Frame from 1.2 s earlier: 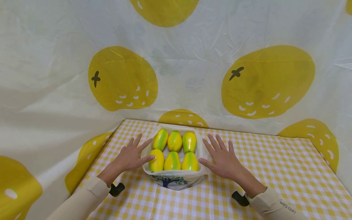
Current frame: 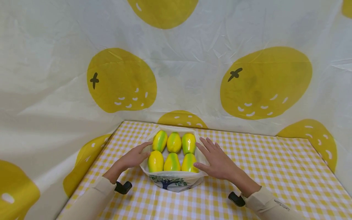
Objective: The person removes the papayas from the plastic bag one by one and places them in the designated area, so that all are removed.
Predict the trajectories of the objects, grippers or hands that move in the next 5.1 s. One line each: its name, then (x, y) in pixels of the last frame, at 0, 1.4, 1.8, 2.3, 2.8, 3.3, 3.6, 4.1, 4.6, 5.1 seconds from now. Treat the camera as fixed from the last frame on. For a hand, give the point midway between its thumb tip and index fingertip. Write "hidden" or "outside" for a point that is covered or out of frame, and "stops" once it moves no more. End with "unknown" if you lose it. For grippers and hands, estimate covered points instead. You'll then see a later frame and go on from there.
yellow-green papaya: (190, 164) (190, 164) (190, 164) (188, 166) (190, 167) (192, 163) (192, 162) (194, 160) (197, 157) (201, 152)
right hand: (199, 154) (191, 160) (188, 164) (188, 166) (190, 166) (193, 163) (194, 162) (195, 160) (198, 157) (203, 151)

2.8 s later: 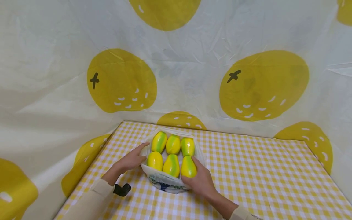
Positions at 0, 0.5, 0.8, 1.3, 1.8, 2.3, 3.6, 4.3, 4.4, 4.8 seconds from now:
yellow-green papaya: (189, 167) (191, 164) (192, 162) (194, 160) (196, 157) (201, 152) (216, 145) (224, 142) (225, 142) (229, 142)
right hand: (190, 167) (192, 164) (193, 162) (195, 160) (198, 157) (202, 152) (218, 144) (226, 141) (227, 141) (231, 140)

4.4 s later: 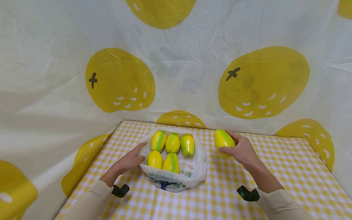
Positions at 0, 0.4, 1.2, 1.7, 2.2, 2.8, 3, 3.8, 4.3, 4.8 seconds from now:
yellow-green papaya: (224, 141) (228, 140) (237, 139) (240, 140) (242, 139) (246, 139) (247, 140) (253, 140) (258, 141) (262, 142)
right hand: (226, 139) (230, 139) (238, 138) (242, 139) (245, 139) (249, 139) (250, 140) (256, 140) (260, 140) (265, 142)

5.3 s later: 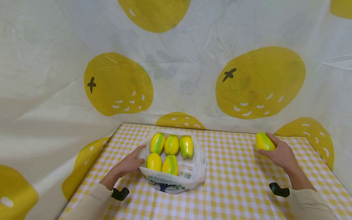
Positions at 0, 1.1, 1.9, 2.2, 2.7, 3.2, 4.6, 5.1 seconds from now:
yellow-green papaya: (265, 143) (270, 146) (272, 150) (273, 152) stops
right hand: (267, 142) (273, 145) (275, 147) (276, 148) (278, 148) (278, 147) (271, 141) (263, 143)

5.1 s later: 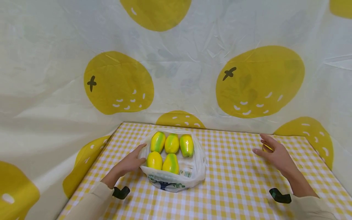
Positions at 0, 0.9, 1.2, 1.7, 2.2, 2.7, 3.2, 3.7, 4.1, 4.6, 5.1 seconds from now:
right hand: (263, 142) (248, 144) (243, 145) (234, 147) (227, 148) (220, 151) (209, 154) (195, 156) (185, 157) (175, 160) (171, 164)

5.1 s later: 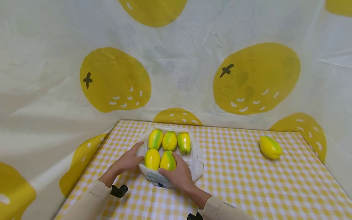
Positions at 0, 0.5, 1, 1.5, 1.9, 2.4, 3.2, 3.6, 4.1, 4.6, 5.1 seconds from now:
yellow-green papaya: (168, 161) (168, 162) (172, 156) (180, 150) (186, 147) (191, 144) (204, 142) (211, 140) (218, 139) (225, 137) (232, 137)
right hand: (169, 161) (170, 162) (175, 156) (182, 149) (188, 145) (194, 143) (207, 140) (214, 139) (222, 137) (229, 136) (235, 135)

